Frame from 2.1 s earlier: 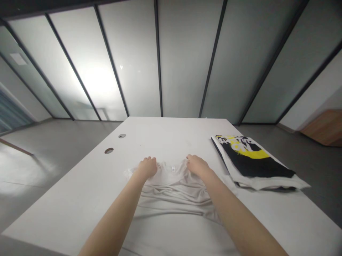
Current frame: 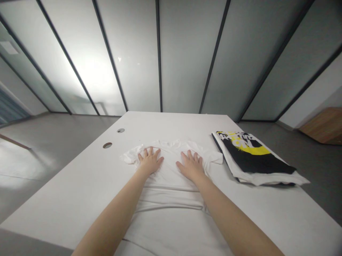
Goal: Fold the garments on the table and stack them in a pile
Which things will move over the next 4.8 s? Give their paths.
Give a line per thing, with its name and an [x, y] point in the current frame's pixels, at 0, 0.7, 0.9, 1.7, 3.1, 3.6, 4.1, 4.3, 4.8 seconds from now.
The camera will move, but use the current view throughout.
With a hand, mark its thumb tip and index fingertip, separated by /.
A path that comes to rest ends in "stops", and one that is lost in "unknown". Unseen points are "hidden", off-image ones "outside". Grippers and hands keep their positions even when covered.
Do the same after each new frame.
plain white T-shirt: [171, 192] [168, 189] [168, 189] [166, 190] [168, 190] [169, 194] [171, 194] [172, 192] [171, 180]
left hand: [162, 158]/[159, 150] [132, 151]/[127, 152] [135, 148]/[137, 149] [127, 144]/[127, 146] [134, 151]/[134, 146] [142, 153]/[141, 151] [144, 152]/[145, 150] [144, 150]/[145, 147] [161, 144]/[158, 142]

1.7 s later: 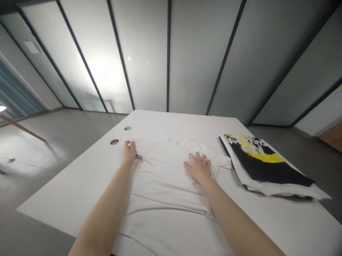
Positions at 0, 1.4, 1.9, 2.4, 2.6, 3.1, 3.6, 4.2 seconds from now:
plain white T-shirt: [169, 191] [171, 191] [171, 195] [173, 194] [174, 193] [174, 181] [172, 191] [171, 180]
left hand: [133, 142]/[132, 144] [139, 149]/[139, 144] [147, 151]/[146, 149] [148, 151]/[149, 149] [148, 149]/[150, 146] [166, 144]/[163, 141] [163, 163]/[159, 156] [166, 151]/[162, 144]
right hand: [186, 163]/[190, 155] [185, 163]/[188, 154] [189, 163]/[192, 167] [208, 160]/[211, 160] [206, 156]/[208, 157] [186, 147]/[187, 141] [182, 167]/[185, 158] [177, 154]/[182, 147]

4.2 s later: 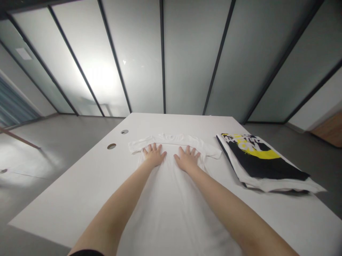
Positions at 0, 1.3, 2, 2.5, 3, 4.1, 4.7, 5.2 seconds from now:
left hand: [165, 153]/[160, 146] [160, 160]/[158, 155] [167, 161]/[163, 155] [173, 163]/[170, 155] [173, 163]/[170, 155] [174, 163]/[171, 155] [199, 191]/[196, 177] [208, 189]/[204, 181]
right hand: [176, 155]/[181, 148] [185, 161]/[187, 154] [207, 149]/[208, 148] unknown

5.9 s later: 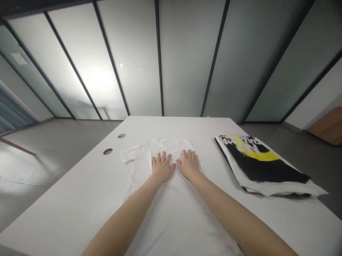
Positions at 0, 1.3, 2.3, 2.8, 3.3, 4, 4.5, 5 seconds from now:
plain white T-shirt: [172, 189] [176, 181] [170, 185] [171, 186] [172, 186] [172, 187] [173, 188] [174, 192]
left hand: [175, 164]/[170, 155] [177, 148]/[174, 143] [142, 150]/[143, 146] [135, 151]/[133, 146] [146, 142]/[147, 139] [150, 154]/[147, 150] unknown
right hand: [179, 160]/[185, 151] [185, 152]/[190, 145] [189, 163]/[187, 156] [204, 150]/[202, 149] [209, 152]/[205, 150] [205, 152]/[204, 151] [194, 166]/[193, 159] [198, 162]/[197, 163]

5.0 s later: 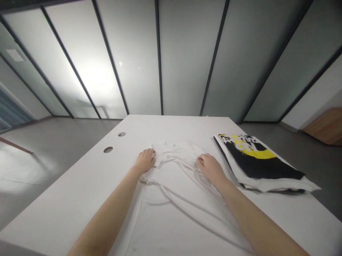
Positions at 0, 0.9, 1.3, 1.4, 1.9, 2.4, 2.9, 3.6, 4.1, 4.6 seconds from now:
plain white T-shirt: [174, 189] [176, 183] [176, 175] [175, 172] [175, 174] [176, 179] [173, 174] stops
left hand: [152, 159]/[155, 153] [169, 162]/[162, 153] [169, 155]/[163, 146] [168, 152]/[163, 144] [162, 152]/[161, 149] [166, 159]/[161, 152] [167, 156]/[160, 149] [165, 161]/[160, 158] [170, 175]/[166, 163] [172, 176]/[168, 163]
right hand: [197, 160]/[196, 161] [187, 159]/[188, 152] [183, 153]/[188, 146] [182, 150]/[186, 144] [188, 151]/[189, 147] [184, 159]/[185, 152] [175, 158]/[180, 149] [182, 158]/[183, 155] [195, 187]/[196, 172] [190, 203]/[188, 181]

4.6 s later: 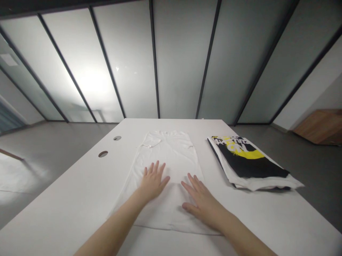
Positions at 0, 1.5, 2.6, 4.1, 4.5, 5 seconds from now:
plain white T-shirt: [168, 174] [168, 177] [165, 186] [161, 189] [158, 191] [159, 192]
left hand: [167, 179]/[163, 166] [160, 182]/[156, 185] [160, 194]/[156, 182] [172, 143]/[170, 146] [167, 146]/[165, 148] [168, 144]/[169, 141]
right hand: [184, 205]/[183, 183] [187, 211]/[181, 207] [192, 205]/[190, 204] [190, 223]/[174, 202] outside/[161, 238] outside/[160, 243]

